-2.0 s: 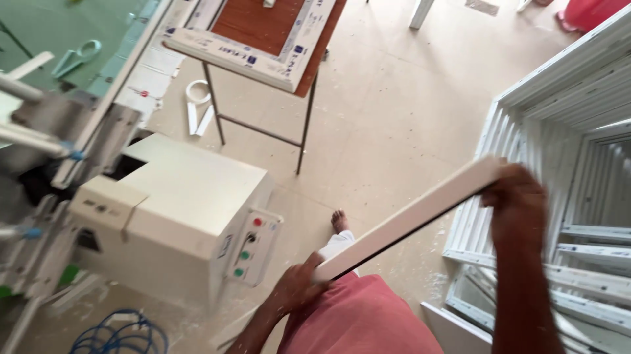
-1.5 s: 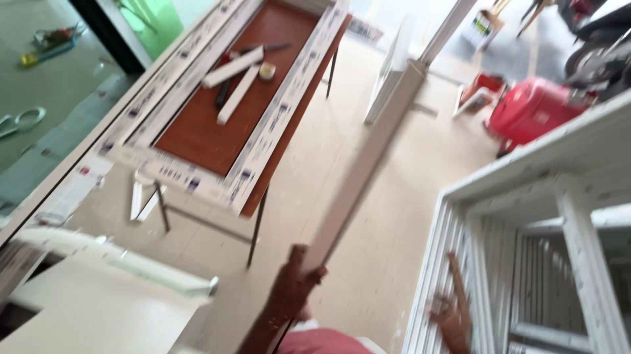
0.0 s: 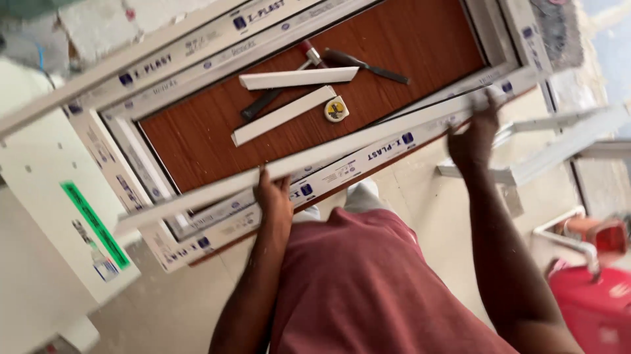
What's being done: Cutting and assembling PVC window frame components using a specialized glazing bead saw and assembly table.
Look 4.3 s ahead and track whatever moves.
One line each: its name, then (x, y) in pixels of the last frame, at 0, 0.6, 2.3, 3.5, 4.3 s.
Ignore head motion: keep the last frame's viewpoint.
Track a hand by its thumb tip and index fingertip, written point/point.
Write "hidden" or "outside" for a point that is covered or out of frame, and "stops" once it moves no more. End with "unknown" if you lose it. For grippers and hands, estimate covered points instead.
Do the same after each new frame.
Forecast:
shorter white PVC glazing bead: (315, 157) (317, 156) (339, 149) (332, 153) (344, 140)
left hand: (262, 168)/(266, 164) (293, 159)/(287, 168) (285, 177)/(284, 166) (283, 172)/(283, 163) (282, 173)/(278, 160)
right hand: (446, 126)/(466, 92) (413, 110)/(403, 98) (455, 88)/(448, 85) (462, 84)/(449, 80) (462, 91)/(454, 72)

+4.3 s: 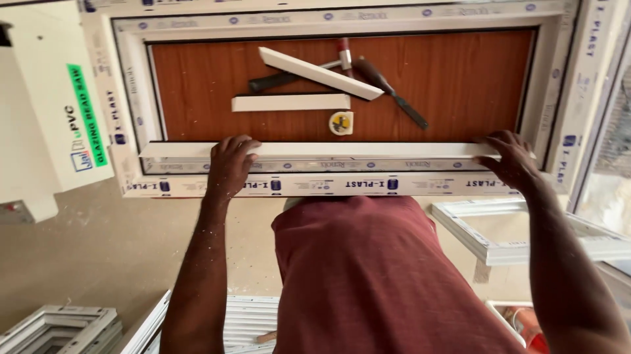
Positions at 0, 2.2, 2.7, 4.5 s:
shorter white PVC glazing bead: (337, 150) (302, 145) (302, 145) hidden
left hand: (255, 158)/(257, 144) (286, 278)/(278, 270) (297, 298)/(288, 294) (84, 330)/(85, 324)
right hand: (471, 161)/(476, 139) outside (287, 2)/outside outside

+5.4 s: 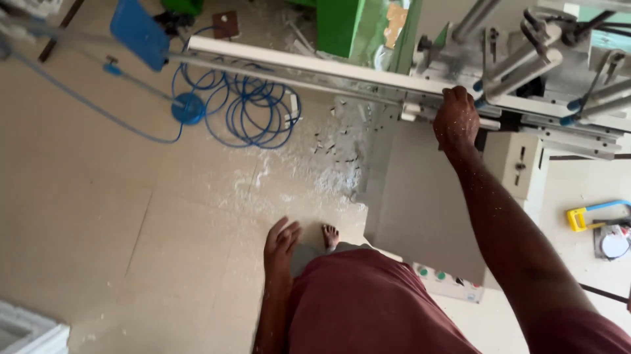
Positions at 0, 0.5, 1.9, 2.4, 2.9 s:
long white PVC glazing bead: (473, 91) (423, 93) (395, 78) (346, 93) (361, 93)
left hand: (287, 229)/(285, 218) (348, 80)/(355, 88) (247, 54)/(250, 66) (246, 69)/(252, 85) (241, 68)/(241, 83)
right hand: (447, 109)/(446, 94) (451, 106)/(450, 102) (442, 95)/(438, 95) unknown

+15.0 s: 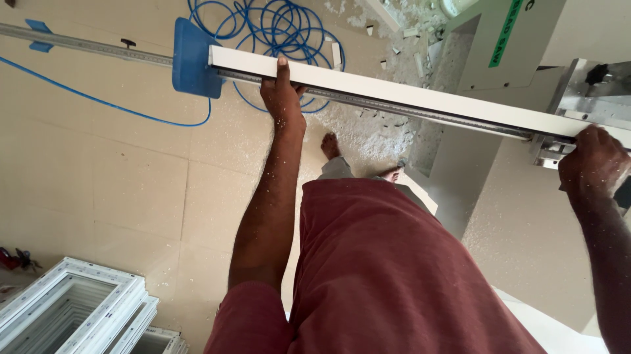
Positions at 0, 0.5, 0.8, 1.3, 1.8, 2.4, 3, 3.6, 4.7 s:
long white PVC glazing bead: (447, 102) (446, 103) (449, 104) (449, 103) (449, 102) (449, 104) (499, 113) (546, 114) (590, 127)
left hand: (282, 60)/(280, 61) (283, 61)/(281, 64) (282, 61)/(282, 62) (282, 60)/(283, 63) (284, 60)/(283, 61) (281, 65)/(284, 68) (542, 164)/(582, 133) (551, 144)/(571, 127) (560, 150)/(588, 130)
right hand: (592, 146)/(585, 150) (592, 147)/(584, 152) (591, 153)/(582, 158) (594, 150)/(583, 160) (593, 149)/(583, 156) (589, 154)/(582, 159) (599, 154)/(596, 139) (619, 245)/outside (531, 289)/(526, 294)

